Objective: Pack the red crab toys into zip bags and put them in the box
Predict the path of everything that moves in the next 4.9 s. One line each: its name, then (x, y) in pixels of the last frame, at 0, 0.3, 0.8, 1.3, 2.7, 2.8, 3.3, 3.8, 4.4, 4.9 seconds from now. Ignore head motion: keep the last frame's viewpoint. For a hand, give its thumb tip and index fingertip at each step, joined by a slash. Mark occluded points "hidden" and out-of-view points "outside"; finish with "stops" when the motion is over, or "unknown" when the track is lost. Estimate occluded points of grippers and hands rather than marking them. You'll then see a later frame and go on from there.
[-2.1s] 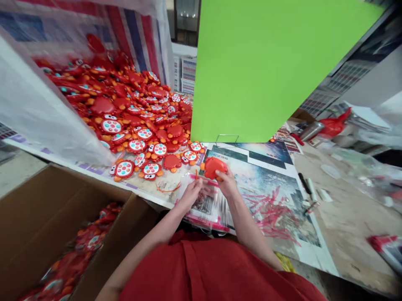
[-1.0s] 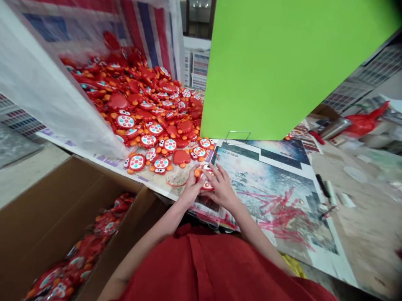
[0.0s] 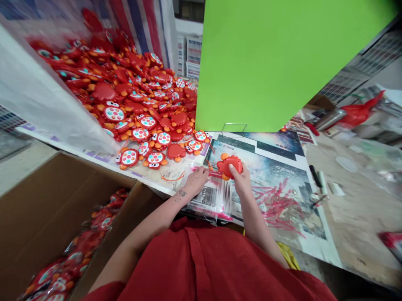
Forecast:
red crab toy: (230, 166) (231, 166) (222, 164) (212, 168) (205, 192) (204, 189) (205, 188) (206, 185) (207, 190) (212, 190)
left hand: (207, 180)/(209, 174) (208, 179)/(208, 177) (209, 181)/(211, 181) (209, 180)/(208, 179) (207, 177)/(206, 172) (201, 173)/(198, 165) (199, 173)/(200, 175) (197, 172)/(197, 175) (202, 174)/(207, 171) (205, 175)/(210, 173)
right hand: (230, 165)/(231, 162) (232, 165)/(233, 162) (223, 163)/(224, 158) (211, 161)/(209, 158) (220, 171)/(221, 162) (221, 171)/(222, 163) (210, 172)/(205, 167) (220, 164)/(217, 165) (204, 171)/(198, 164) (222, 167)/(218, 162)

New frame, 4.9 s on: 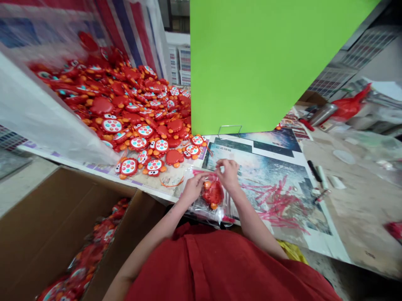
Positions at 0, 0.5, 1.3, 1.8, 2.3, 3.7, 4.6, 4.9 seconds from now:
red crab toy: (213, 193) (211, 193) (212, 191) (211, 192) (30, 209) (67, 259) stops
red crab toy: (192, 150) (192, 150) (192, 150) (192, 150) (192, 150) (193, 154) (211, 163) (208, 171)
clear zip bag: (210, 198) (210, 196) (209, 196) (209, 195) (28, 209) (67, 260) stops
thin pink seal strip: (207, 173) (249, 186) hidden hidden hidden hidden hidden hidden
left hand: (204, 179)/(209, 176) (203, 179)/(202, 181) (198, 181)/(198, 182) (200, 179)/(197, 173) (77, 199)/(13, 195) (205, 184)/(204, 182) (205, 183)/(207, 183) (207, 184)/(206, 184)
right hand: (220, 169)/(217, 165) (255, 177)/(250, 171) (224, 181)/(221, 181) (220, 179)/(221, 174) (221, 178)/(220, 175) (192, 163)/(192, 152) (214, 168)/(214, 160) (208, 164)/(206, 162)

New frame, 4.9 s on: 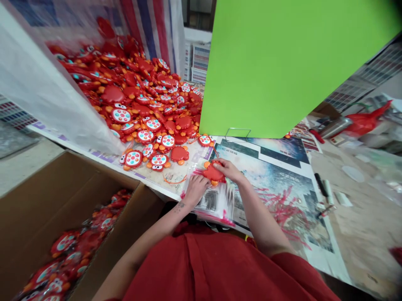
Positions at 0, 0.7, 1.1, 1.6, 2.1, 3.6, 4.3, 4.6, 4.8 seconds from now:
red crab toy: (214, 172) (213, 174) (211, 181) (209, 190) (208, 197) stops
thin pink seal strip: hidden hidden hidden hidden (203, 173) (230, 178) hidden hidden hidden
left hand: (210, 185)/(208, 185) (209, 184)/(208, 185) (209, 182)/(209, 183) (209, 180)/(209, 180) (196, 176)/(193, 175) (200, 181)/(205, 179) (201, 181)/(198, 182) (198, 183)/(199, 182) (197, 184)/(198, 185)
right hand: (213, 165)/(211, 163) (212, 164)/(209, 164) (216, 162)/(213, 166) (219, 178)/(217, 168) (213, 175)/(207, 170) (236, 175)/(234, 173) (220, 182)/(219, 183) (226, 184)/(222, 183) (240, 180)/(236, 176)

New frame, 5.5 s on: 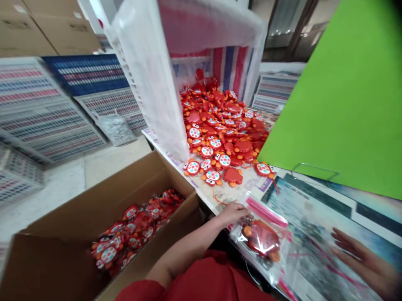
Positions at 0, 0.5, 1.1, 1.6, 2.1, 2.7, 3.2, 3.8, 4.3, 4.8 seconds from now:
red crab toy: (262, 238) (259, 233) (133, 175) (149, 216) stops
red crab toy: (233, 176) (233, 176) (233, 176) (233, 173) (262, 205) (269, 215) (271, 219) (300, 215) (284, 210) (267, 219)
clear zip bag: (260, 240) (257, 235) (133, 175) (149, 216) stops
clear zip bag: hidden hidden (302, 250) (302, 250) (302, 250) (302, 250) (302, 250) (302, 250) (304, 243) (307, 243)
left hand: (255, 214)/(250, 218) (256, 215)/(251, 215) (153, 173)/(148, 161) (240, 184)/(239, 171) (265, 204)/(262, 199) (281, 227)/(269, 193) (275, 227)/(272, 201) (266, 222)/(266, 216) (270, 225)/(265, 222) (267, 219)/(265, 219)

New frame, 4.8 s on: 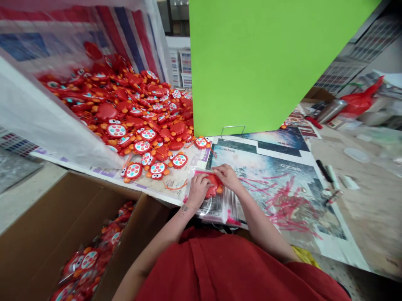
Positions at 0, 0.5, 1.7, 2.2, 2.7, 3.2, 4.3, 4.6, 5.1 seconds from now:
red crab toy: (212, 184) (209, 203) (208, 201) (210, 199) (210, 198) (211, 196) outside (74, 267) (74, 267)
red crab toy: (157, 169) (157, 169) (157, 169) (157, 169) (157, 169) (157, 169) (157, 169) (157, 169) (189, 169)
clear zip bag: (210, 198) (210, 201) (208, 203) (210, 198) (210, 198) (210, 199) outside (74, 267) (74, 267)
thin pink seal strip: hidden (209, 174) (199, 174) (239, 173) (238, 173) hidden hidden hidden hidden
left hand: (211, 184)/(210, 184) (212, 182)/(213, 183) (202, 185)/(206, 184) (203, 184)/(205, 181) (203, 184)/(201, 185) (199, 185)/(201, 183) (64, 201)/(42, 181) (162, 175)/(154, 167) (190, 175)/(187, 170)
right hand: (214, 171)/(212, 172) (222, 180)/(217, 173) (203, 180)/(196, 171) (242, 173)/(240, 171) (236, 175)/(235, 175) (225, 183)/(223, 182) (222, 183)/(220, 180) (221, 183)/(219, 180) (211, 183)/(213, 167)

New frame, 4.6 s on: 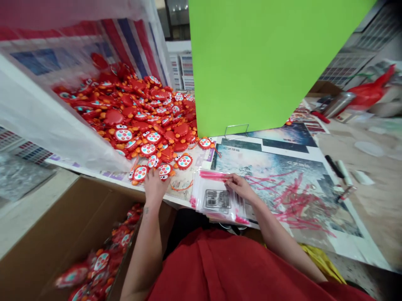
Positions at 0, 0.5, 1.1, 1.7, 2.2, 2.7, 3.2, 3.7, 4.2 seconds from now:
red crab toy: (164, 171) (195, 169) (237, 164) (221, 173) (220, 189) (223, 189) (215, 193) (218, 200) (222, 199)
clear zip bag: (216, 196) (216, 196) (216, 196) (216, 198) (217, 198) (220, 197) (215, 196) (217, 205) (220, 201)
left hand: (168, 176)/(160, 169) (195, 175)/(192, 170) (217, 184)/(216, 181) (219, 184)/(219, 181) (215, 180)/(216, 183) (220, 183)/(217, 185) (206, 177)/(204, 175) (209, 182)/(214, 182) (214, 182)/(217, 179)
right hand: (227, 182)/(225, 179) (217, 182)/(218, 166) (245, 168)/(246, 166) (225, 170)/(225, 167) (219, 173)/(218, 178) (231, 179)/(225, 172) (226, 171)/(221, 165) (211, 177)/(203, 168) (228, 172)/(223, 165)

